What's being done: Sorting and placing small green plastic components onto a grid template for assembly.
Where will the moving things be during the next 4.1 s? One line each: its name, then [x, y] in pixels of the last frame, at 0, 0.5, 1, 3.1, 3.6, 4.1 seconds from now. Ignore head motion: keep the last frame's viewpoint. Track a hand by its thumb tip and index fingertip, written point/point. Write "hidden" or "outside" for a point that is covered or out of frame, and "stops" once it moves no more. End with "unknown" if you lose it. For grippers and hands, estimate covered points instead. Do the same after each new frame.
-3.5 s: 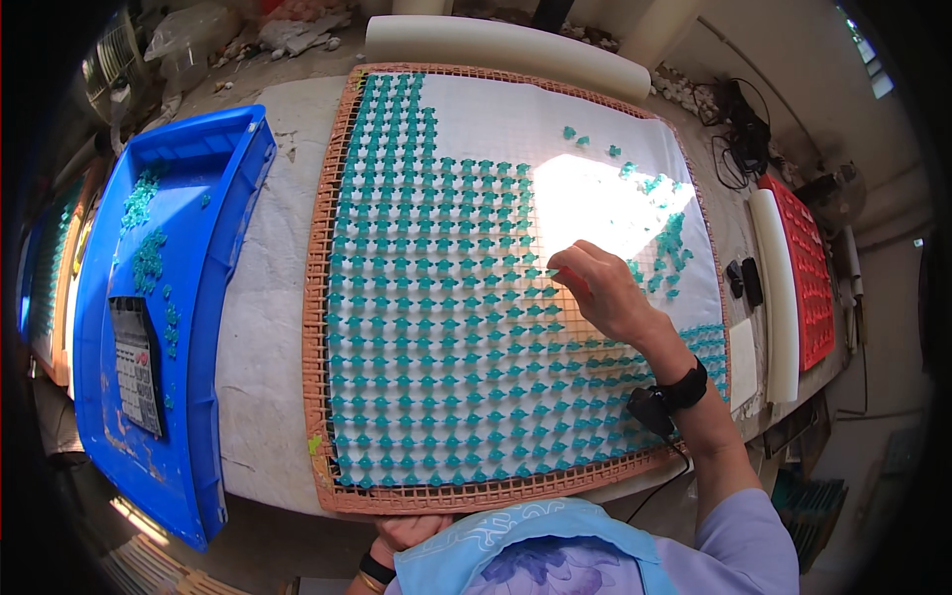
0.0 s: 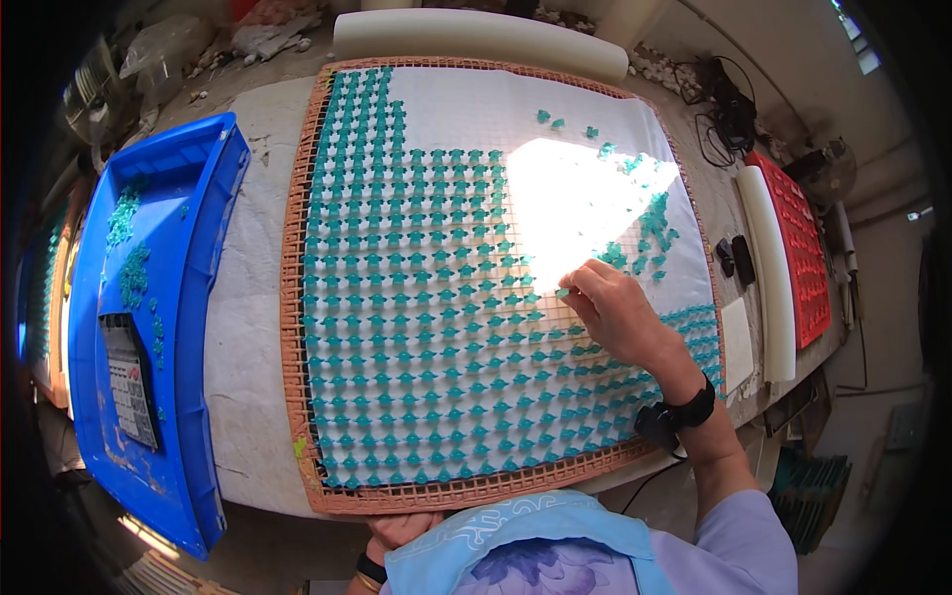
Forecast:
small green plastic piece: [562, 293] [557, 313] stops
right hand: [570, 298]/[568, 288] [561, 318]/[560, 308] [581, 293]/[582, 287] [558, 301]/[555, 291] [598, 272]/[599, 255] [598, 265]/[593, 250]

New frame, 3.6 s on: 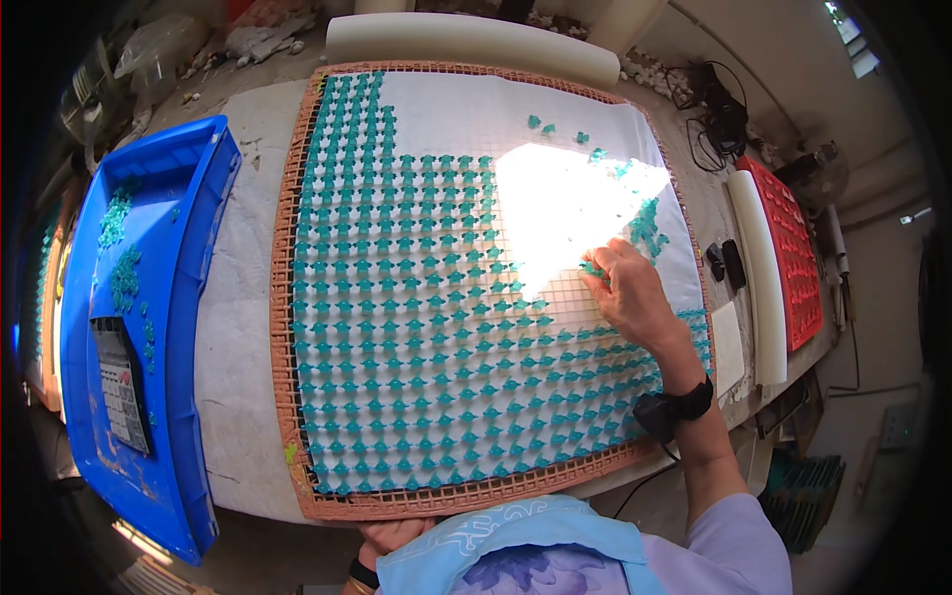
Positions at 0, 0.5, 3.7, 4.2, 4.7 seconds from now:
small green plastic piece: hidden hidden [559, 255] [537, 266] [533, 270]
right hand: [591, 278]/[591, 261] [591, 271]/[586, 256] [560, 260]/[562, 253] [543, 269]/[543, 263] [562, 268]/[557, 257]

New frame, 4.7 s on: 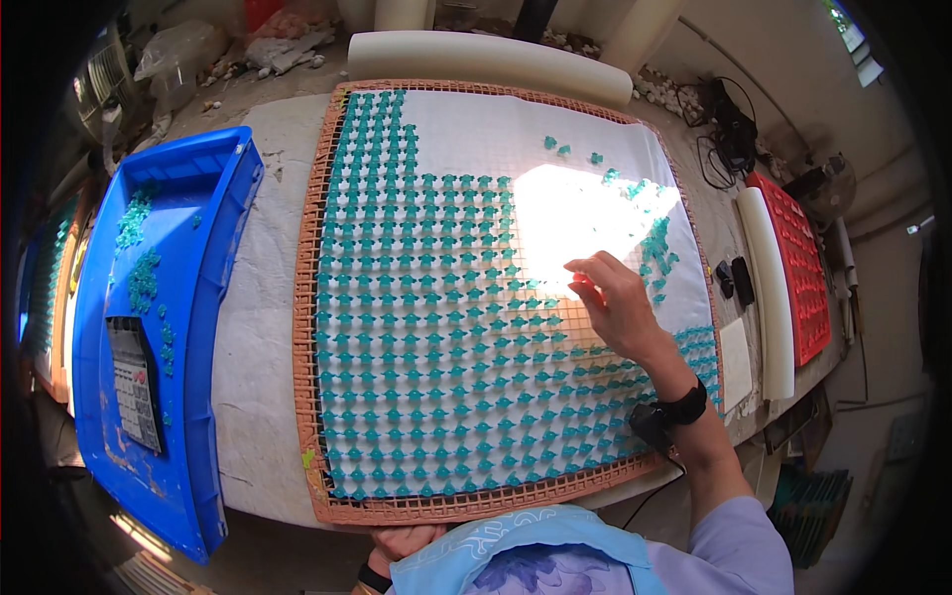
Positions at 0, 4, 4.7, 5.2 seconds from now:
small green plastic piece: hidden [620, 291] [602, 307] [580, 313]
right hand: [575, 286]/[571, 274] [623, 292]/[622, 286] [607, 318]/[602, 307] [584, 317]/[588, 310]

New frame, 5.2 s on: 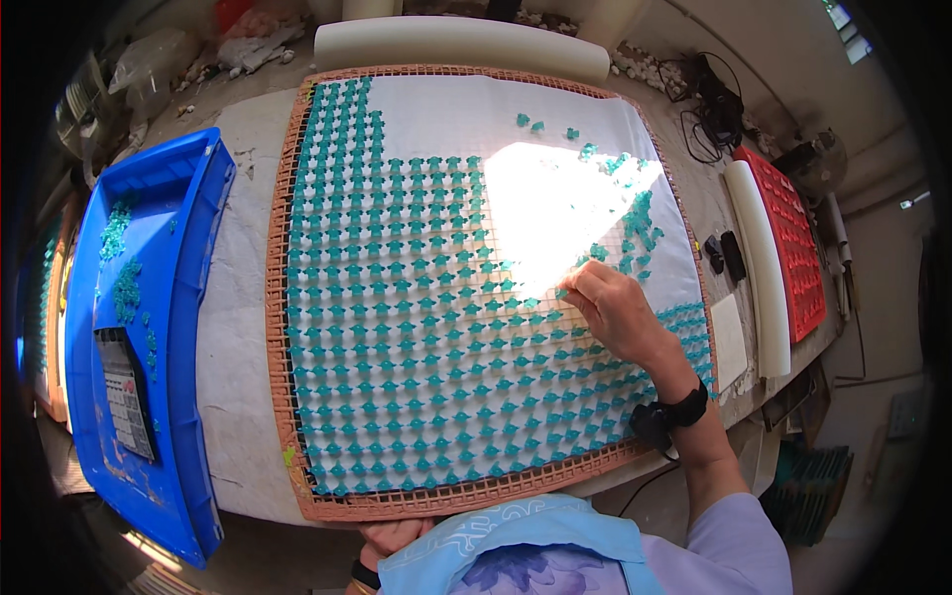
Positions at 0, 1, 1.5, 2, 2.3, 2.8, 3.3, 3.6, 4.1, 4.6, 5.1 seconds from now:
small green plastic piece: hidden hidden [599, 285] [581, 274] [569, 275] [574, 267] [557, 280] [548, 284] stops
right hand: [565, 298]/[569, 290] [603, 272]/[601, 262] [601, 294]/[600, 280] [583, 282]/[583, 270] [572, 282]/[572, 272] [586, 280]/[578, 268] [565, 281]/[569, 278] [555, 285]/[558, 282] [588, 260]/[588, 257] [592, 281]/[590, 273] [583, 281]/[586, 276]

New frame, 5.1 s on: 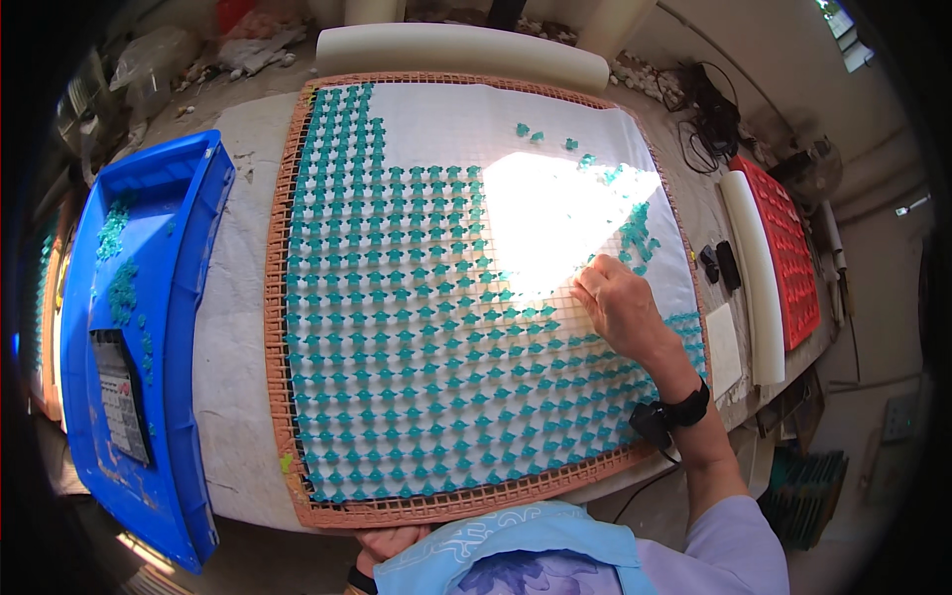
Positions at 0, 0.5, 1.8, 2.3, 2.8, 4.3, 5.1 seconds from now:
small green plastic piece: [576, 281] [554, 265] [546, 275] [543, 274] [542, 276] hidden hidden
small green plastic piece: hidden hidden hidden hidden hidden [584, 294] [568, 322]
right hand: [579, 291]/[582, 286] [557, 273]/[558, 264] [558, 279]/[551, 268] [550, 277]/[554, 271] [581, 268]/[580, 260] [588, 300]/[590, 293] [579, 325]/[575, 315]

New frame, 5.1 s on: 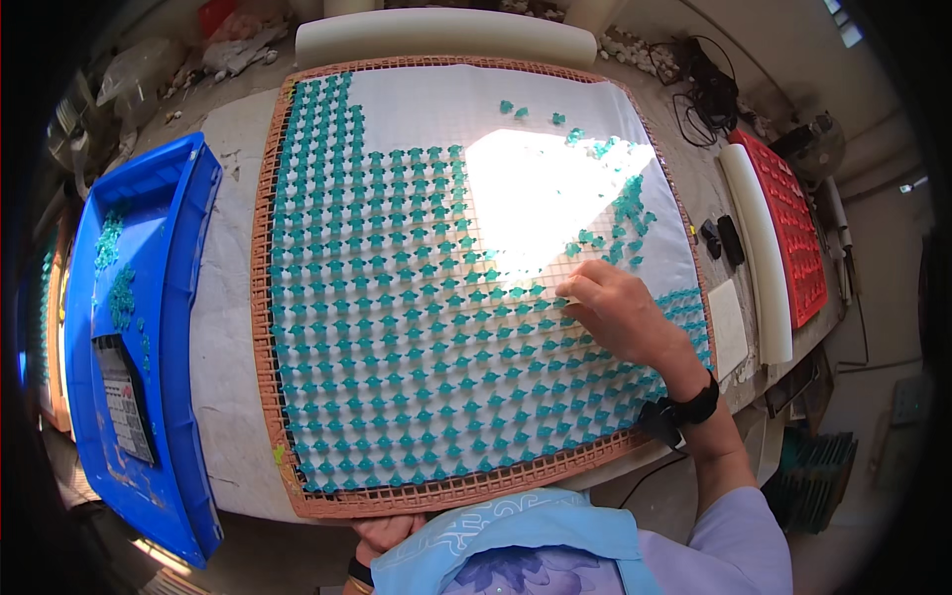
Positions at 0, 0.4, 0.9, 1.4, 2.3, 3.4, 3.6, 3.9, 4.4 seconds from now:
small green plastic piece: hidden [575, 252] [574, 253] [567, 262] [568, 279] [559, 286] stops
right hand: [574, 305]/[569, 294] [579, 260]/[579, 251] [577, 260]/[578, 253] [569, 266]/[569, 259] [571, 283]/[568, 269] [585, 253]/[583, 235] [581, 241]/[578, 219] [578, 241]/[576, 221] [573, 244]/[569, 228]

